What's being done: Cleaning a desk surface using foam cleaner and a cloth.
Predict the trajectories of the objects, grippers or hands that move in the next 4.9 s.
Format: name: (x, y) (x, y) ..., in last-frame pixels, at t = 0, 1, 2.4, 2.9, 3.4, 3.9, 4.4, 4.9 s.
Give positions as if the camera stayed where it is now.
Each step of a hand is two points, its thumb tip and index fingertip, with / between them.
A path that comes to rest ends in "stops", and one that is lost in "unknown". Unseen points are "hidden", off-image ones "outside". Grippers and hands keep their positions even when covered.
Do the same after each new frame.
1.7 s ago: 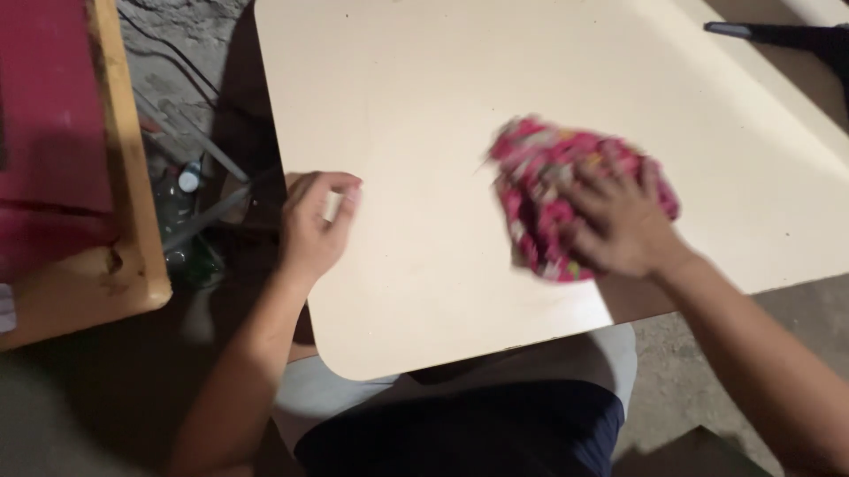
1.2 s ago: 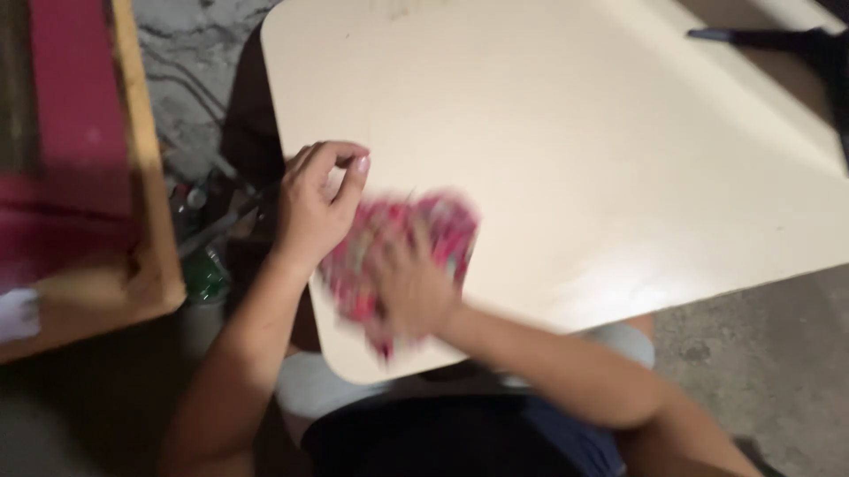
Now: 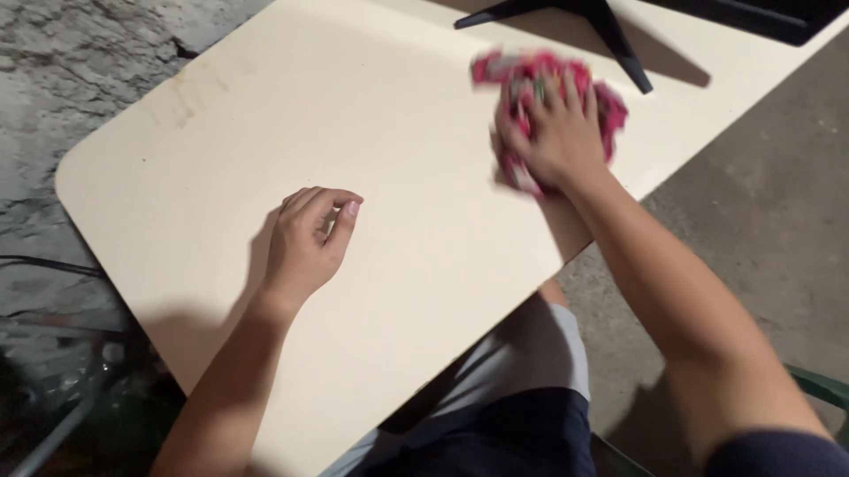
pink floral cloth: (550, 117) (446, 20) (332, 334) (337, 308) (595, 200) (579, 207) (588, 222) (593, 216)
left hand: (355, 204)/(355, 207) (290, 218)/(287, 211) (190, 345)/(201, 339) (277, 330)/(283, 324) (479, 278)/(482, 269) (600, 239)/(583, 180) (608, 246)/(589, 194) (611, 241)/(580, 193)
right hand: (503, 132)/(521, 95) (385, 21)/outside (350, 387)/(313, 363) (358, 358)/(327, 329) (556, 244)/(568, 189) outside outside outside

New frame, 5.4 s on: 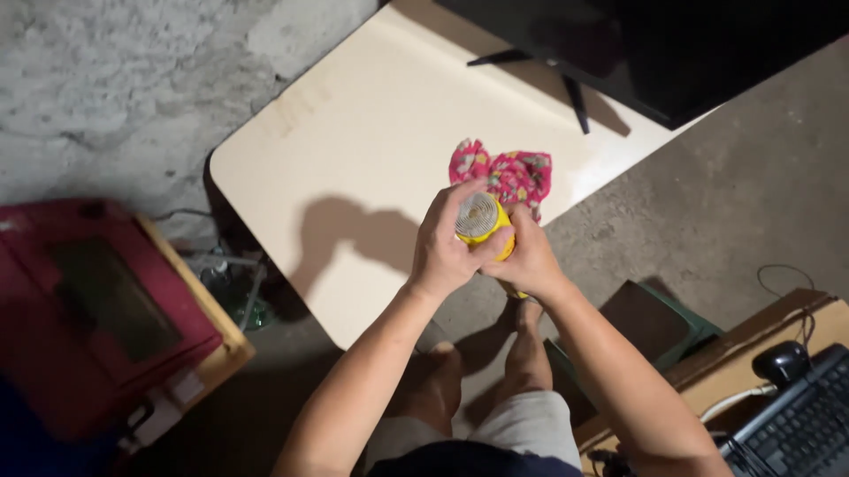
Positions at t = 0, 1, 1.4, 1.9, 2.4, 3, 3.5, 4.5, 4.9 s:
pink floral cloth: (503, 178) (503, 178) (451, 182) (443, 181) (454, 192) (392, 219) (406, 218) stops
yellow foam cleaner spray can: (501, 252) (537, 282) (542, 276) (550, 270) (552, 272) (471, 268) (463, 298) (463, 282) (487, 271)
yellow spray can cap: (480, 220) hidden hidden hidden (442, 249) (340, 279) (315, 307) (352, 268) (324, 266)
left hand: (510, 235)/(472, 176) (430, 251)/(422, 246) (457, 210)/(442, 206) (413, 243)/(427, 207) (453, 224)/(451, 216) (346, 248)/(331, 232) (309, 281)/(304, 281) (352, 241)/(334, 225) (313, 247)/(312, 244)
right hand: (474, 260)/(494, 218) (544, 215)/(520, 175) (566, 219)/(542, 171) (552, 229)/(556, 183) (558, 224)/(561, 180) (453, 274)/(449, 232) (433, 295)/(432, 255) (438, 287)/(436, 242) (465, 273)/(467, 221)

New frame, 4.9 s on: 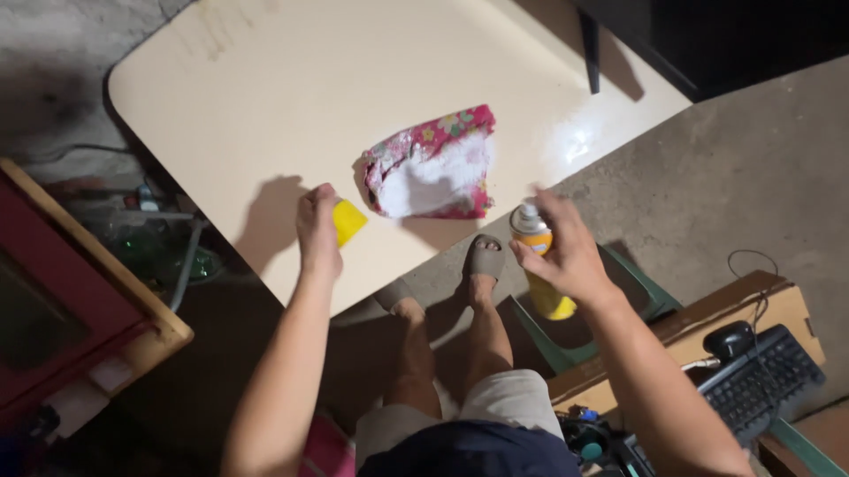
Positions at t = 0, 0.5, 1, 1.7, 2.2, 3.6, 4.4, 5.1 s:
pink floral cloth: (431, 167) (431, 167) (431, 167) (431, 167) (431, 167) (389, 193) (393, 193) (377, 184)
yellow foam cleaner spray can: (543, 262) (553, 248) (673, 272) outside outside hidden hidden hidden
yellow spray can cap: (346, 220) (542, 225) (612, 241) outside outside hidden hidden hidden
left hand: (335, 196)/(333, 191) (568, 227)/(545, 189) (628, 239)/(608, 200) (782, 201)/(773, 193) (758, 181)/(750, 174) (332, 182)/(323, 171) (342, 235)/(343, 217) (292, 210)/(299, 207)
right hand: (513, 259)/(528, 201) (517, 271)/(614, 163) (585, 280)/(646, 182) outside outside (418, 176)/(414, 156) (371, 251)/(368, 211) (307, 216)/(322, 179)

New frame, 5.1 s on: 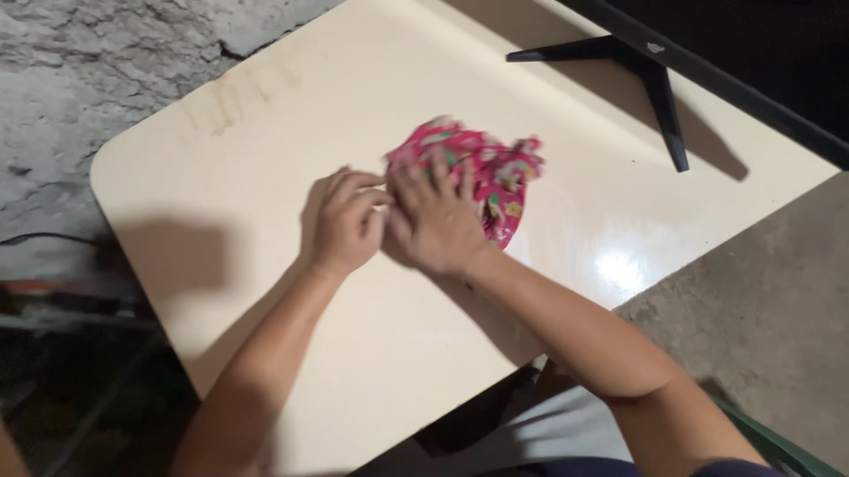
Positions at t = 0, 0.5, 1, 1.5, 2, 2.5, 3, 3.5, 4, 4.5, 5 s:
pink floral cloth: (467, 179) (587, 171) (454, 322) (576, 160) (616, 158) (500, 281) (475, 109) (451, 178) (344, 280) (337, 29) (296, 134)
left hand: (374, 204)/(384, 198) (358, 207)/(372, 198) (352, 193)/(370, 190) (470, 193)/(481, 187) (454, 200)/(435, 161) (473, 254)/(475, 221) (431, 111)/(419, 76) (368, 265)/(332, 210) (308, 261)/(296, 256) (301, 267)/(297, 261) (288, 284)/(285, 283)
right hand: (393, 212)/(409, 163) (577, 163)/(577, 124) (435, 378)/(401, 334) (476, 166)/(499, 127) (532, 153)/(534, 105) (481, 305)/(461, 265) (447, 113)/(456, 72) (455, 186)/(440, 121) (384, 281)/(358, 247) (302, 69)/(314, 11) (350, 150)/(333, 110)

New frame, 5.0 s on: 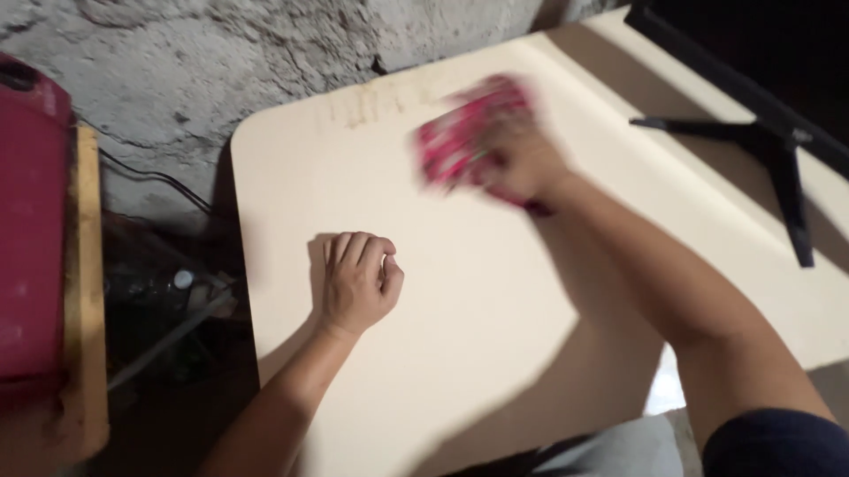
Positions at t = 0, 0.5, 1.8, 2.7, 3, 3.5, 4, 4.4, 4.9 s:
pink floral cloth: (475, 136) (353, 144) (615, 265) (677, 314) (442, 351) (771, 348) (664, 347) (613, 320) (645, 322)
left hand: (391, 263)/(390, 260) (381, 266)/(385, 255) (337, 367)/(338, 367) (335, 376)/(338, 373) (357, 378)/(361, 373) (444, 386)/(448, 382) (455, 384)/(458, 382) (474, 368)/(478, 364) (606, 356)/(620, 331)
right hand: (480, 181)/(479, 146) (336, 192)/(336, 147) (568, 287)/(584, 237) (623, 342)/(639, 292) (394, 436)/(402, 357) (703, 362)/(719, 329) (628, 319)/(646, 279) (552, 288)/(553, 254) (717, 432)/(764, 408)

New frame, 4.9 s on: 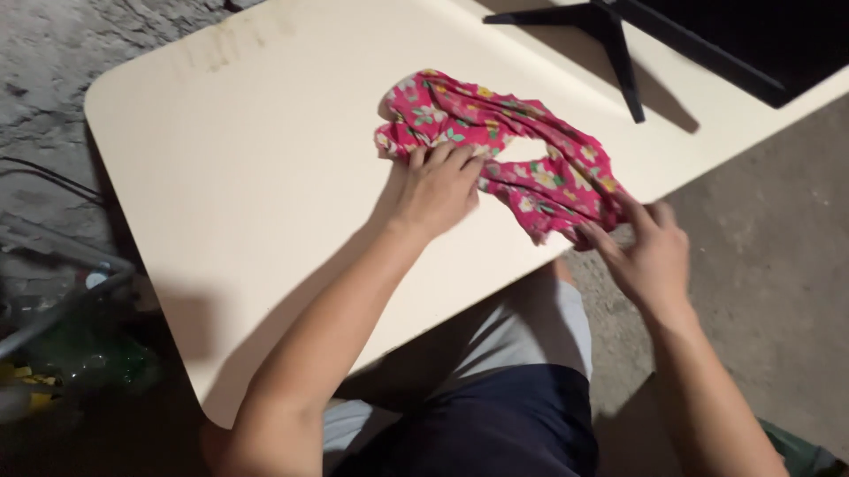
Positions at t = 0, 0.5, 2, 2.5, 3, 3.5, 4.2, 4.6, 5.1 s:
pink floral cloth: (504, 150) (383, 158) (345, 133) (314, 245) (249, 342) outside (205, 142) (162, 64) (29, 148)
left hand: (474, 192)/(481, 163) (323, 175)/(333, 159) (141, 255)/(179, 265) (100, 251)/(134, 258) (162, 248)/(162, 242) (185, 266)/(164, 249) (124, 240)/(112, 255) (119, 247)/(112, 268) (103, 262)/(106, 283)
right hand: (583, 229)/(620, 197) (450, 112)/(460, 109) (318, 162)/(318, 117) (346, 251)/(314, 247) (275, 355)/(238, 333) outside (233, 157)/(188, 131) (151, 93)/(142, 56) (55, 168)/(21, 147)

